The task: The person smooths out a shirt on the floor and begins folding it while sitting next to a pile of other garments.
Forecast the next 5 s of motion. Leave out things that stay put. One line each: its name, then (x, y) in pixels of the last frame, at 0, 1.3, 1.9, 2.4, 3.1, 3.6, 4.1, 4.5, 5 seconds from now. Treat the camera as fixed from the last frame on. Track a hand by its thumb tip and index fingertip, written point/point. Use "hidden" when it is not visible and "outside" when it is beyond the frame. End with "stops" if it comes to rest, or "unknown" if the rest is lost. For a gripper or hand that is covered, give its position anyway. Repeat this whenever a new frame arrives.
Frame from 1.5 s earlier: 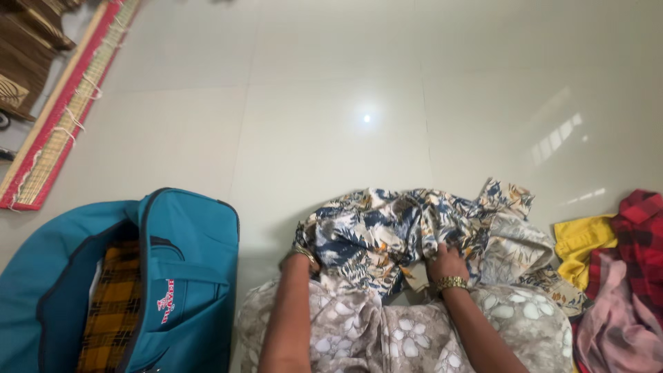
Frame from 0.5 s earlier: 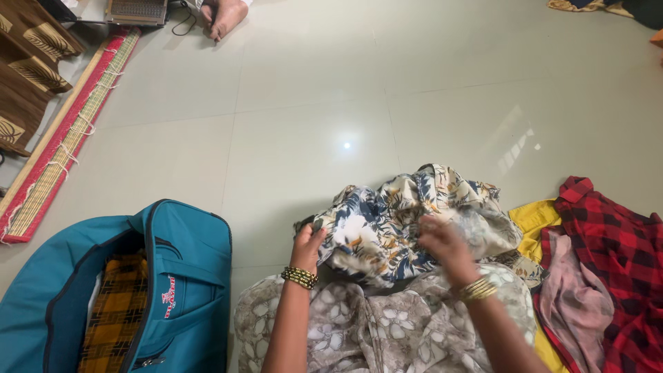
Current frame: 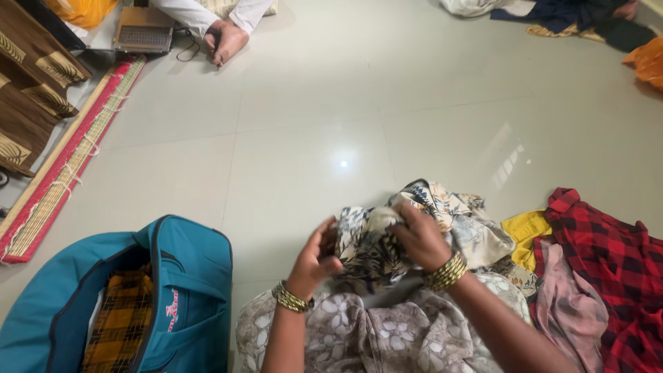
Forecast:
leaf-print shirt: (414, 233) (372, 122) (396, 148) (627, 179) (452, 207) (354, 193) (356, 201) (353, 220) (372, 222)
left hand: (338, 266)/(334, 220) (229, 34)/outside outside outside (351, 253)/(347, 247) (268, 272)/(261, 268) (358, 325)/(369, 307) (313, 321)/(312, 320) (332, 275)/(323, 251)
right hand: (393, 227)/(390, 219) outside (523, 61)/(525, 52) (474, 52)/(474, 40) (420, 57)/(419, 46) (418, 250)/(421, 229) (450, 245)/(451, 245) (444, 291)/(449, 287) (398, 263)/(395, 248)

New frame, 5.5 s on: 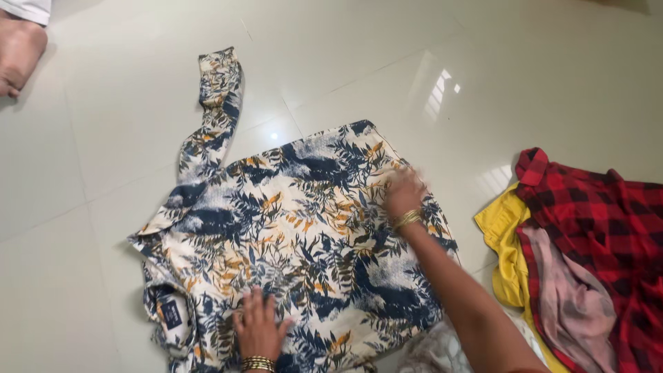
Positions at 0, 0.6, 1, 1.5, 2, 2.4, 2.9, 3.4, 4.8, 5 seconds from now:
left hand: (290, 323)/(265, 301) (299, 320)/(281, 293) (298, 321)/(280, 294) (296, 324)/(279, 296) (298, 323)/(279, 295) (301, 324)/(282, 296) (299, 327)/(281, 298) (298, 329)/(279, 301) (203, 303)/(182, 293) (193, 304)/(169, 292)
right hand: (383, 192)/(390, 180) (392, 159)/(409, 150) (352, 191)/(353, 189) (372, 173)/(374, 175) (388, 148)/(385, 147) (358, 139)/(346, 122) (360, 150)/(356, 139) (367, 112)/(364, 109) (368, 273)/(368, 247) (369, 276)/(368, 249)

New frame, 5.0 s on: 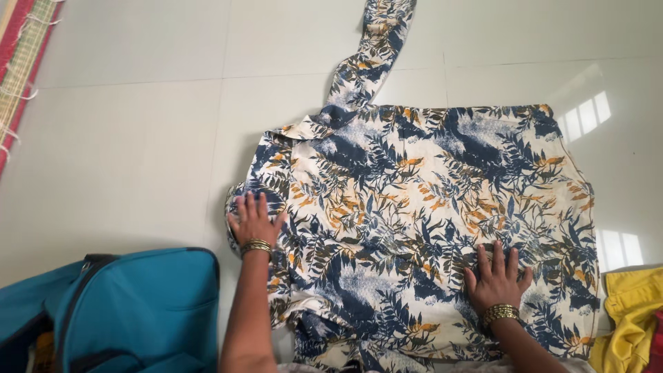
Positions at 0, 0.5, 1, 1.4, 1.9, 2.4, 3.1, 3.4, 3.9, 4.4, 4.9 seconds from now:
leaf-print shirt: (414, 223) (404, 216) (427, 219) (409, 228) (410, 224) (414, 214) (406, 203) (406, 223) (409, 239) (427, 240) (438, 254)
left hand: (287, 213)/(268, 192) (308, 175)/(286, 156) (308, 259)/(279, 244) (385, 281)/(370, 254) (322, 263)/(287, 259) (363, 246)/(347, 225) (360, 250)/(339, 226) (391, 310)/(375, 274) (386, 334)/(382, 325) outside/(381, 353) outside
right hand: (468, 271)/(480, 246) (468, 269)/(480, 243) (477, 261)/(492, 237) (388, 303)/(385, 280) (536, 268)/(576, 267) (409, 244)/(411, 220) (486, 257)/(493, 241) (466, 294)/(486, 268) (483, 309)/(481, 296) (514, 319)/(513, 305) (487, 336)/(477, 303)

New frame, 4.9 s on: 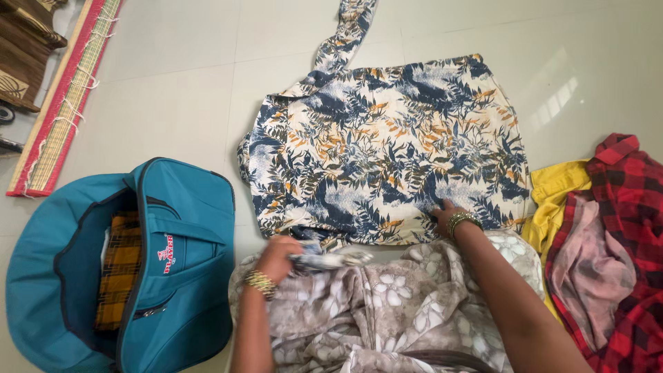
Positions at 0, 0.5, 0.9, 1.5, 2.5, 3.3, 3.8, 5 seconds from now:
leaf-print shirt: (385, 155) (386, 152) (386, 155) (383, 155) (375, 166) (377, 170) (375, 155) (356, 152)
left hand: (285, 258)/(299, 253) (214, 263)/(220, 256) (245, 231)/(243, 233) (297, 223)/(295, 223) (317, 239)/(315, 238) (341, 211)/(337, 203) (305, 180)/(282, 177) (307, 102)/(306, 103)

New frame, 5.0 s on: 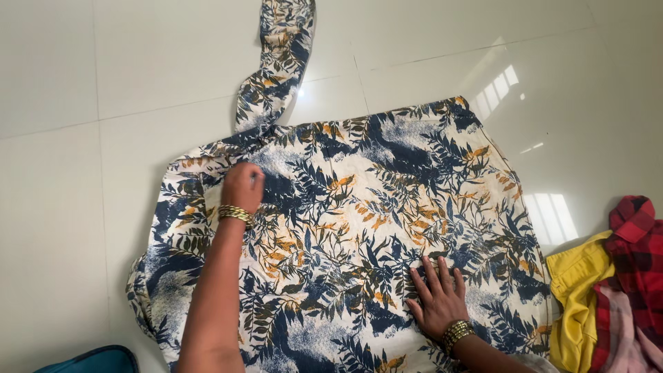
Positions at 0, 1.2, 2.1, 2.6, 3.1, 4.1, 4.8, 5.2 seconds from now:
leaf-print shirt: (342, 254) (346, 243) (344, 239) (349, 227) (337, 232) (349, 259) (357, 260) (348, 265)
left hand: (254, 171)/(252, 171) (283, 224)/(265, 202) (281, 223)/(260, 201) (277, 224)/(255, 202) (276, 225)/(253, 201) (333, 301)/(313, 273) (233, 271)/(214, 251) (219, 236)/(195, 220)
right hand: (410, 300)/(414, 268) (393, 280)/(399, 262) (357, 210)/(363, 185) (376, 130)/(390, 107) (368, 195)/(378, 172) (372, 303)/(377, 271) (380, 312)/(377, 278) (383, 318)/(380, 287)

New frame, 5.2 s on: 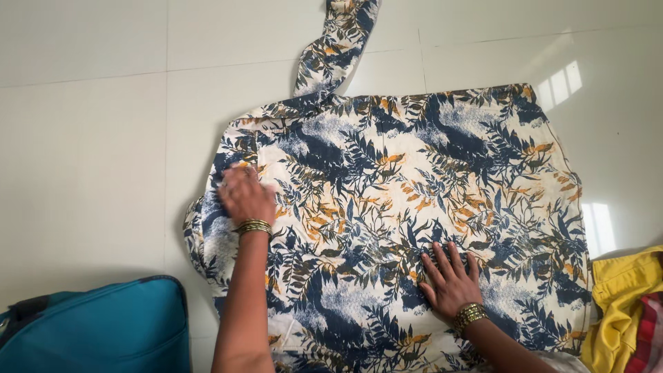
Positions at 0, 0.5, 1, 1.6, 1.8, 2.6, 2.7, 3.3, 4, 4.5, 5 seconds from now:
leaf-print shirt: (394, 228) (382, 217) (389, 220) (390, 211) (389, 210) (398, 199) (399, 200) (390, 210) (396, 235) (427, 257) (427, 257)
yellow garment: (620, 303) (620, 303) (620, 303) (620, 303) (620, 303) (620, 303) (620, 303) (620, 303) (620, 303) (640, 318) outside
red and black checked shirt: (653, 332) (653, 332) (653, 332) (653, 332) (653, 332) (653, 332) (653, 332) (653, 332) (653, 332) outside outside
left hand: (272, 184)/(250, 166) (319, 189)/(300, 166) (337, 199)/(318, 177) (335, 200)/(317, 176) (336, 200)/(317, 177) (336, 199)/(315, 174) (335, 199)/(314, 174) (340, 226)/(328, 194) (349, 269)/(329, 243) (370, 331)/(359, 295) (350, 337)/(350, 310)
right hand: (422, 283)/(424, 252) (419, 283)/(420, 252) (402, 270)/(413, 256) (474, 169)/(497, 149) (485, 160)/(512, 146) (450, 98)/(467, 75) (484, 96)/(502, 75) (373, 212)/(380, 185) (462, 252)/(472, 229) (587, 340)/(603, 318) outside

